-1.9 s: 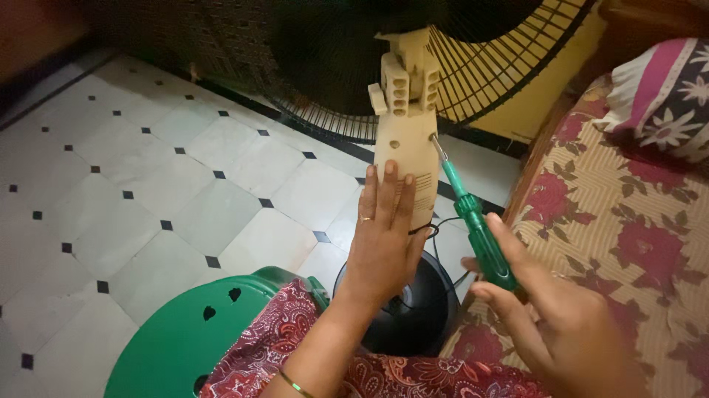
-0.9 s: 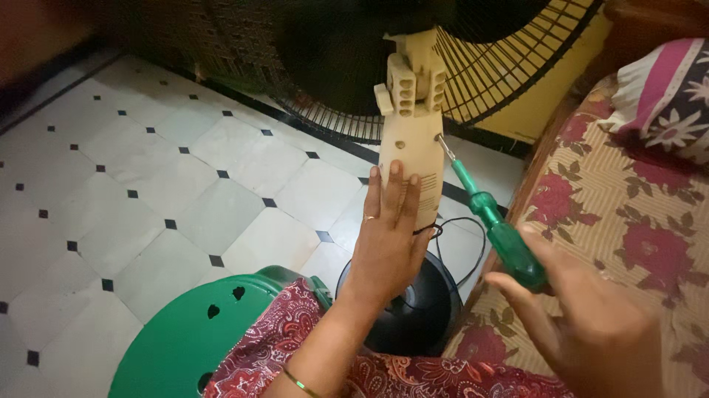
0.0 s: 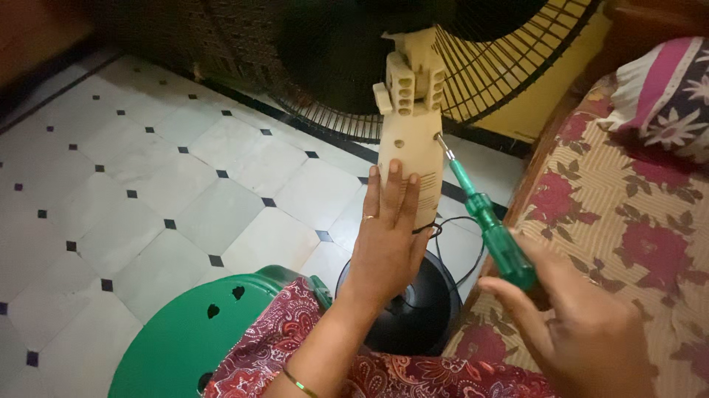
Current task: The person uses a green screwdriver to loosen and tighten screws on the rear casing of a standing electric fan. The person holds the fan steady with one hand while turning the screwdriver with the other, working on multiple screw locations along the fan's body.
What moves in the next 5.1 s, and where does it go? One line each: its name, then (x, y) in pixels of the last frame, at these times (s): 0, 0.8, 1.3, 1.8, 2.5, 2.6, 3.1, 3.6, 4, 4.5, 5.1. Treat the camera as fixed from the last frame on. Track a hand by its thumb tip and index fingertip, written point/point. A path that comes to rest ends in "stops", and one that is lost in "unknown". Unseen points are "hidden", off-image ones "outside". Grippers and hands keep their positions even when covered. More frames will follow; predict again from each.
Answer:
right hand: (486, 284)/(509, 236) (490, 295)/(490, 237) (495, 279)/(518, 232) (491, 280)/(517, 220) (487, 287)/(499, 252) (480, 293)/(504, 225) (486, 283)/(507, 248) (475, 287)/(501, 241) (483, 289)/(498, 234) (491, 294)/(500, 235) (479, 283)/(505, 217)

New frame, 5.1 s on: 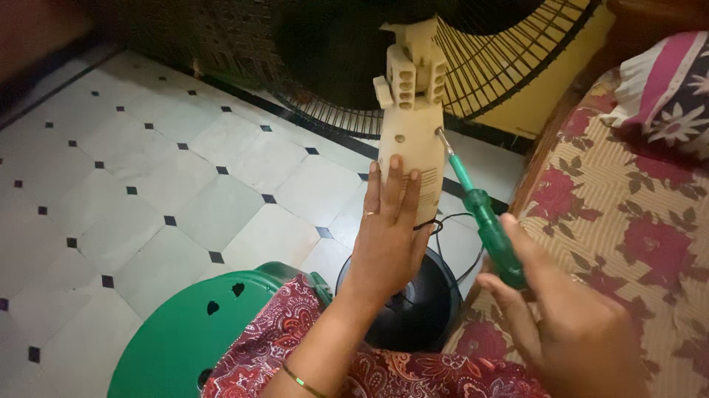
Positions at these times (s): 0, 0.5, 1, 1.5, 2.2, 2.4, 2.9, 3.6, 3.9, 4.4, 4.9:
right hand: (481, 281)/(508, 214) (482, 281)/(502, 225) (494, 297)/(495, 236) (489, 298)/(497, 235) (482, 286)/(508, 219) (477, 294)/(499, 226) (495, 289)/(518, 228) (477, 294)/(496, 224) (479, 289)/(503, 230) (480, 281)/(508, 216) (490, 291)/(497, 227)

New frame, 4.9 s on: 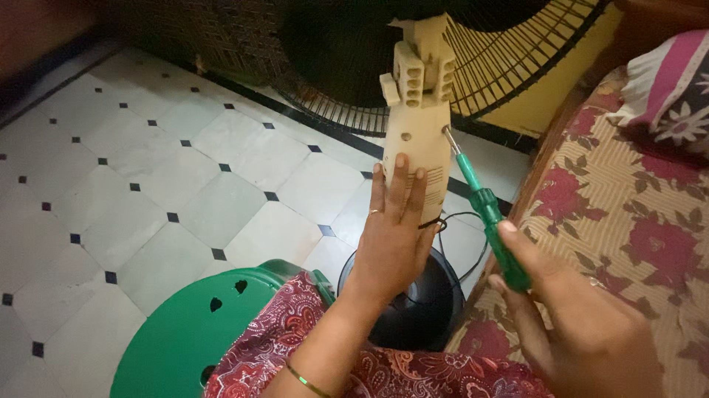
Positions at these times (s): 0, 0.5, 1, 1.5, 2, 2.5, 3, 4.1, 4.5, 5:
green screwdriver: (489, 211) (487, 212) (481, 213) (482, 212) (486, 213) (486, 212) (486, 213) (565, 243) (540, 277) (515, 274)
left hand: (439, 229)/(419, 170) (438, 229)/(420, 170) (437, 229)/(420, 170) (435, 228)/(420, 170) (436, 228)/(420, 170) (436, 227)/(419, 170) (436, 229)/(419, 171) (433, 230)/(414, 173) (426, 245)/(412, 189) (409, 249)/(416, 202)
right hand: (497, 290)/(505, 225) (507, 297)/(505, 237) (498, 298)/(495, 239) (499, 305)/(522, 228) (501, 300)/(519, 240) (495, 289)/(522, 235) (504, 297)/(513, 231) (605, 281)/(613, 243) (578, 311)/(577, 280) (545, 305)/(545, 276)

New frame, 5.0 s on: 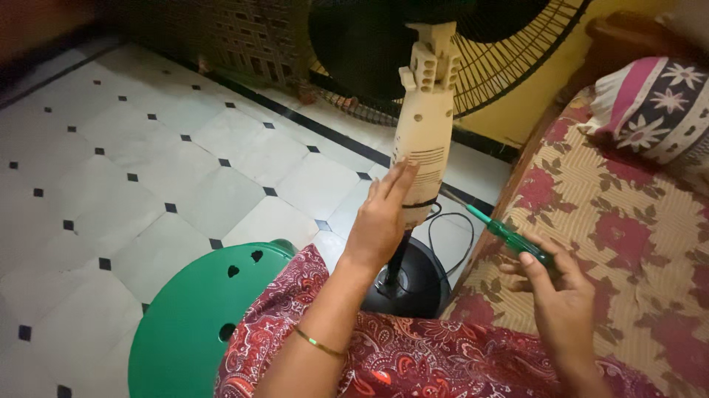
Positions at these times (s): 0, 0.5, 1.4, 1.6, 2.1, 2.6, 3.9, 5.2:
green screwdriver: (501, 231) (502, 221) (478, 221) (468, 225) (464, 225) stops
right hand: (526, 255)/(527, 232) (527, 251)/(529, 224) (489, 263)/(494, 231) (474, 269)/(474, 234) (485, 252)/(464, 249) (467, 277)/(481, 239) (463, 271)/(478, 228) (483, 249)/(460, 257)

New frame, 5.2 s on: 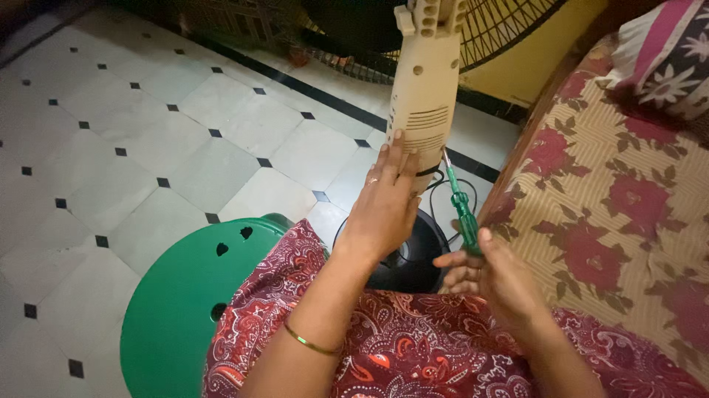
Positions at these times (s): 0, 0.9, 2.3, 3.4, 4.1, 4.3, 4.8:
green screwdriver: (461, 205) (461, 206) (462, 206) (462, 207) (428, 224) stops
left hand: (414, 200)/(413, 151) (416, 202)/(412, 153) (412, 201)/(406, 152) (411, 201)/(405, 151) (366, 163)/(366, 126) (368, 163)/(370, 125) (374, 161)/(372, 156)
right hand: (483, 229)/(459, 238) (452, 264)/(473, 211) (466, 248)/(474, 211) (470, 245)/(464, 223) (453, 266)/(431, 251) stops

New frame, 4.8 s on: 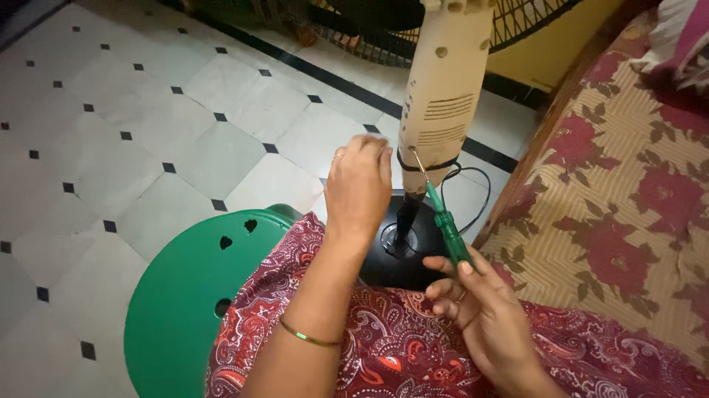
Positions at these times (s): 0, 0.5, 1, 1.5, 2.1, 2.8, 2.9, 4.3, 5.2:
green screwdriver: (442, 216) (416, 208) (418, 207) (425, 205) stops
left hand: (388, 149)/(385, 143) (412, 164)/(406, 166) (415, 168)/(408, 166) (416, 172)/(412, 168) (421, 174)/(412, 166) (418, 179)/(411, 169) (418, 179)/(410, 172) (427, 182)/(416, 195) (437, 209)/(417, 222)
right hand: (467, 264)/(444, 245) (410, 276)/(429, 225) (409, 264)/(427, 216) (428, 256)/(443, 209) (423, 264)/(440, 214) (427, 261)/(446, 215) (428, 263)/(449, 222) (449, 246)/(400, 253) (433, 254)/(442, 228)

